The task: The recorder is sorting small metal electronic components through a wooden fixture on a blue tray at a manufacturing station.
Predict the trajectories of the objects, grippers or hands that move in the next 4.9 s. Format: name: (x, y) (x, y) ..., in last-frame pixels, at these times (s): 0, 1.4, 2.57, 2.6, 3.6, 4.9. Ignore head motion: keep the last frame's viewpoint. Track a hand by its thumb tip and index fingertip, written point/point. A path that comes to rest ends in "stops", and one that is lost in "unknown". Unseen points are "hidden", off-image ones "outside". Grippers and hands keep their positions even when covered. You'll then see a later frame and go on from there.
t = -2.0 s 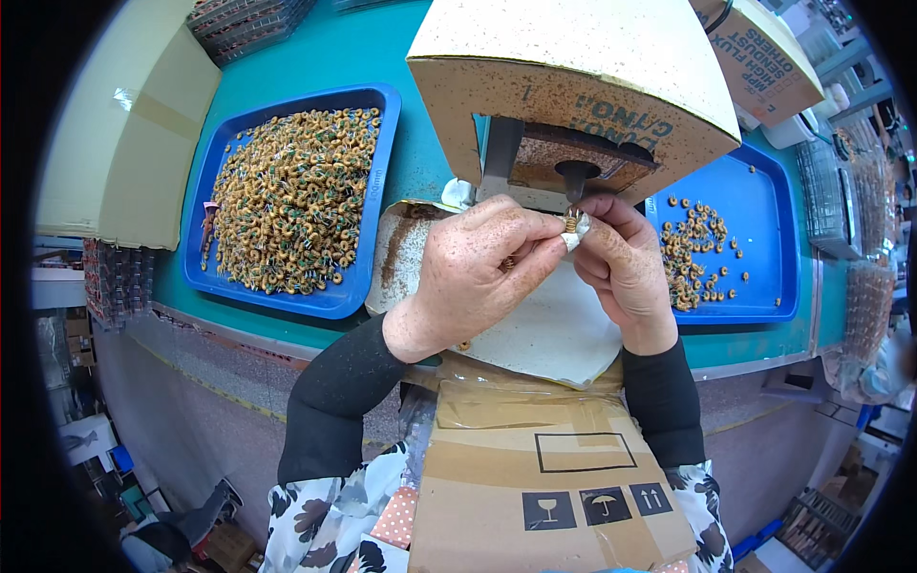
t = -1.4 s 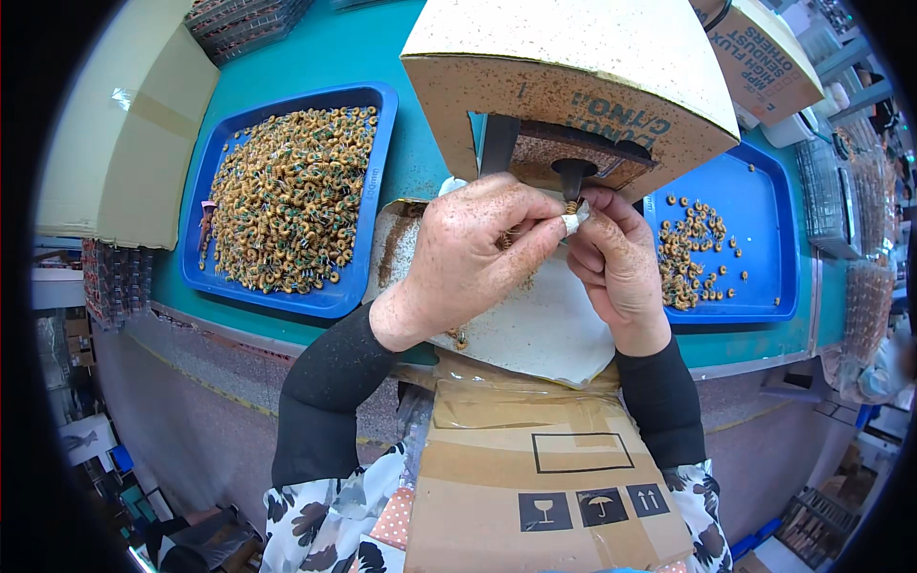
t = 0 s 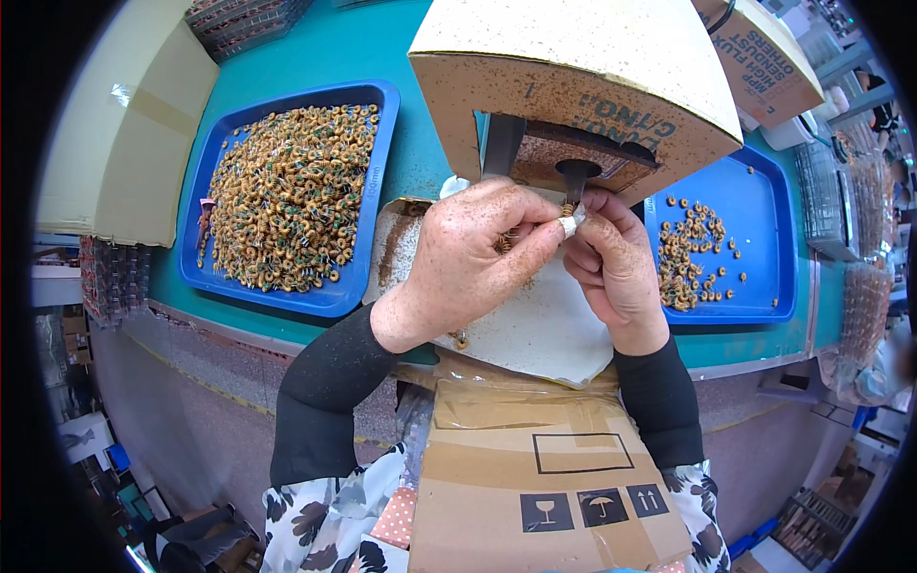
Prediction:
small copper-wound ring coil: hidden hidden (547, 233) (546, 231) (572, 222) (572, 214)
small bunch of copper and green coils: (503, 242) (497, 229) hidden hidden (507, 262) (511, 254)
left hand: (553, 234)/(547, 224) (532, 225)/(543, 228) (523, 228)/(525, 231) (520, 226)/(524, 230) (557, 246)/(557, 230) (556, 237)/(552, 227)

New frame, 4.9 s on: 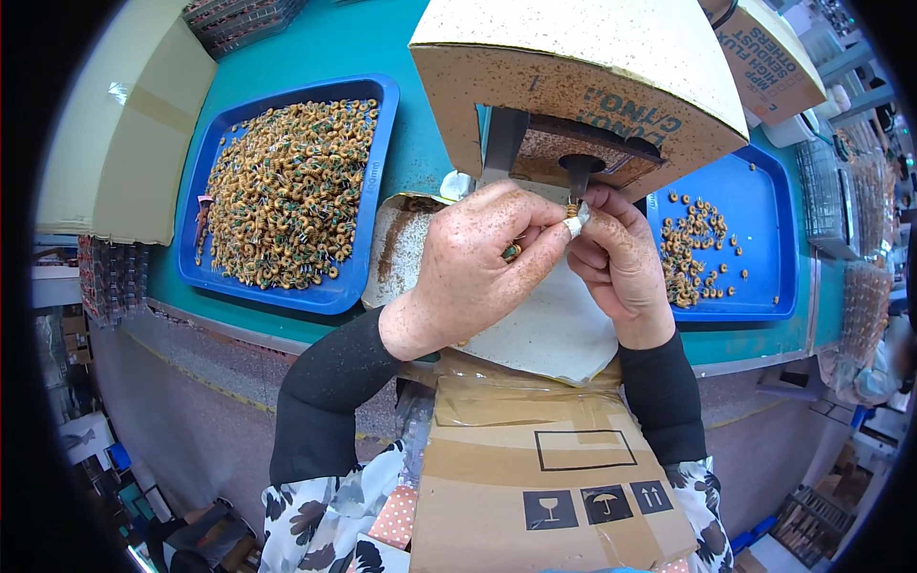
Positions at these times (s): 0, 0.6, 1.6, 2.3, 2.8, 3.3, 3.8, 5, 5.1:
small copper-wound ring coil: hidden hidden hidden hidden (524, 254) (550, 230) (570, 216) stops
left hand: (557, 234)/(553, 224) (560, 228)/(551, 219) (330, 185)/(322, 161) (537, 283)/(539, 261) (503, 258)/(494, 230) (536, 249)/(534, 233) (556, 239)/(556, 223) (549, 236)/(551, 223) (549, 234)/(551, 222)
right hand: (586, 214)/(577, 201) (587, 209)/(580, 198) (588, 206)/(563, 205) (577, 203)/(529, 201) (531, 248)/(521, 242) (562, 231)/(548, 211) (586, 215)/(575, 204) stops

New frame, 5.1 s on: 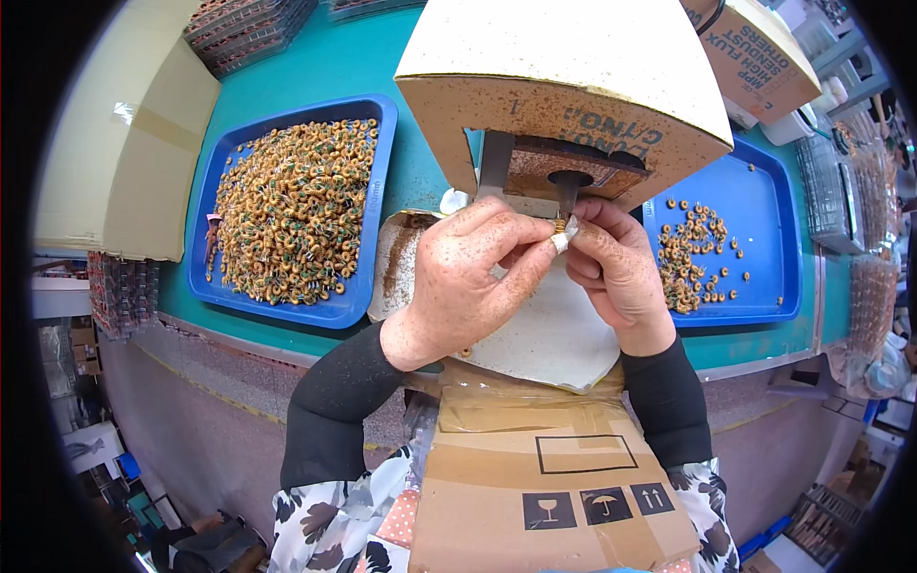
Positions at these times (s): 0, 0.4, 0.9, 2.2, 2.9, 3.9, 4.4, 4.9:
small copper-wound ring coil: hidden hidden hidden (546, 226) (568, 228) (563, 226) (562, 218) (560, 231)
left hand: (544, 247)/(545, 236) (548, 240)/(541, 235) (552, 245)/(542, 240) (530, 237)/(526, 230) (554, 252)/(550, 239) (549, 249)/(543, 241) stops
right hand: (575, 226)/(568, 213) (576, 224)/(569, 210) (575, 223)/(568, 213) (558, 236)/(548, 215) (577, 228)/(574, 213) (576, 230)/(569, 219) (577, 223)/(571, 212) (576, 230)/(570, 218)

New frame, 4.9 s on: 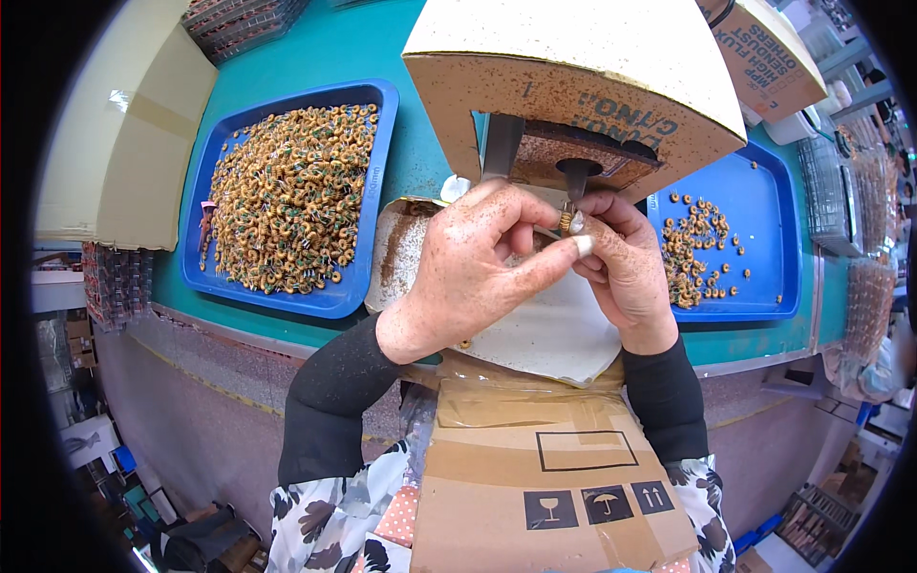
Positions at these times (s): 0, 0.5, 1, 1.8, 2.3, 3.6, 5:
small copper-wound ring coil: hidden hidden hidden (561, 235) (562, 229) (576, 207) (571, 212)
left hand: (561, 238)/(544, 229) (528, 214)/(544, 212) (545, 260)/(542, 241) (542, 247)/(537, 231) (545, 251)/(545, 233) (562, 225)/(558, 213) (558, 234)/(547, 226)
right hand: (582, 220)/(576, 208) (586, 210)/(558, 192) (583, 206)/(546, 195) (572, 235)/(555, 222) (576, 231)/(568, 201) unknown

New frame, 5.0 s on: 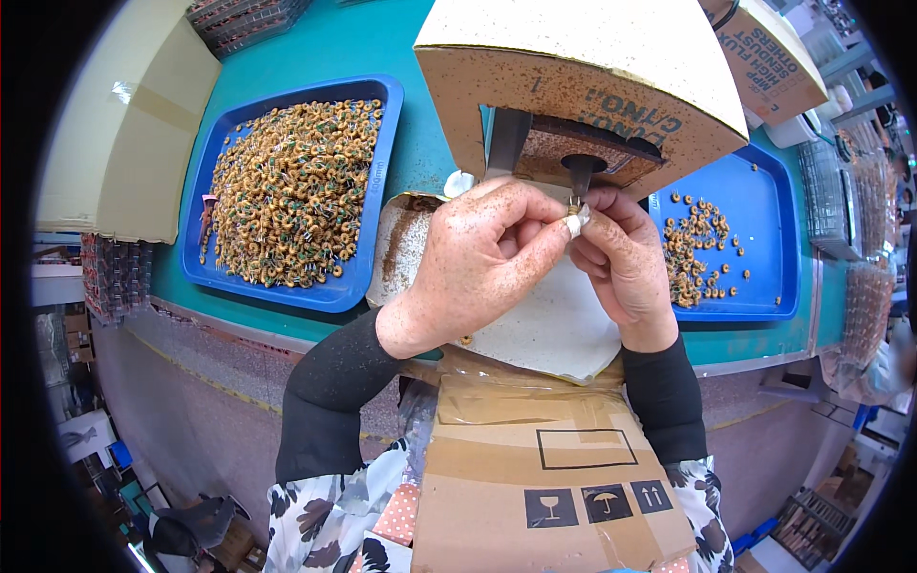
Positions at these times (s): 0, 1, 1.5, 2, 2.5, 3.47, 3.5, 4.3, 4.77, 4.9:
small copper-wound ring coil: hidden hidden (558, 229) (578, 213) (580, 206) (573, 207) (573, 207) (576, 200) (562, 217) hidden
left hand: (562, 231)/(551, 223) (546, 248)/(543, 228) (544, 247)/(542, 226) (561, 237)/(558, 224) (564, 227)/(563, 214) (561, 227)/(555, 217) (561, 227)/(554, 218) (564, 225)/(553, 219) (560, 233)/(540, 224) (531, 211)/(530, 208)
right hand: (588, 215)/(579, 202) (596, 200)/(551, 191) (576, 226)/(563, 209) (591, 215)/(581, 203) (595, 210)/(586, 196) (588, 211)/(580, 198) (589, 211)/(581, 198) (590, 207)/(581, 196) (579, 222)/(569, 207) (581, 218)/(562, 200)

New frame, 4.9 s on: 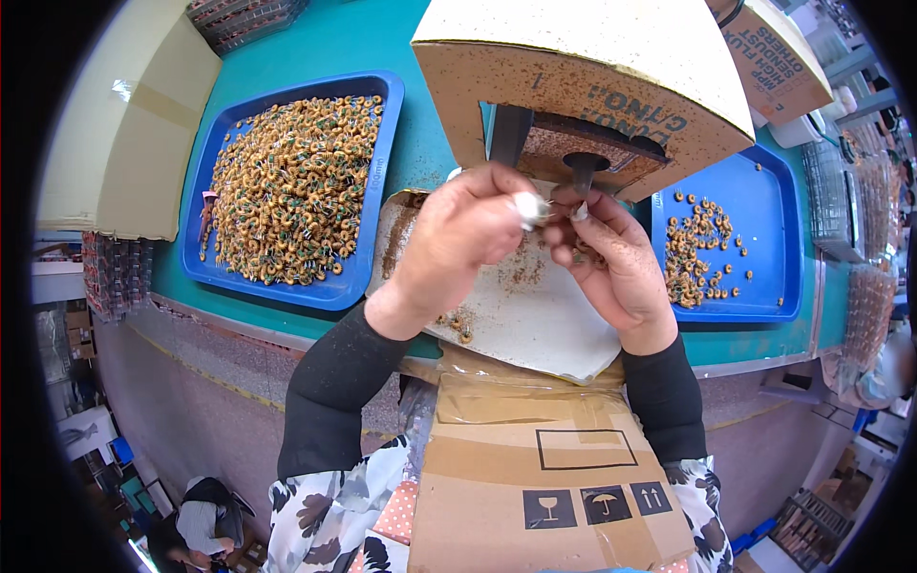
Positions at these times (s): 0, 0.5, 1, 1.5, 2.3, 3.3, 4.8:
small copper-wound ring coil: hidden hidden hidden (560, 228) (568, 226) (580, 202) (575, 205)
handful of copper ring coils: (586, 254) (575, 255) (569, 263) hidden hidden hidden hidden
left hand: (529, 211)/(528, 208) (538, 242)/(544, 217) (526, 234)/(519, 214) (540, 252)/(541, 229) (544, 245)/(543, 223) (564, 225)/(562, 212) (560, 230)/(554, 221)
right hand: (580, 217)/(561, 198) (590, 206)/(548, 186) (569, 218)/(532, 213) (572, 228)/(568, 211) (580, 227)/(572, 215) (589, 212)/(584, 192) (588, 215)/(579, 202)

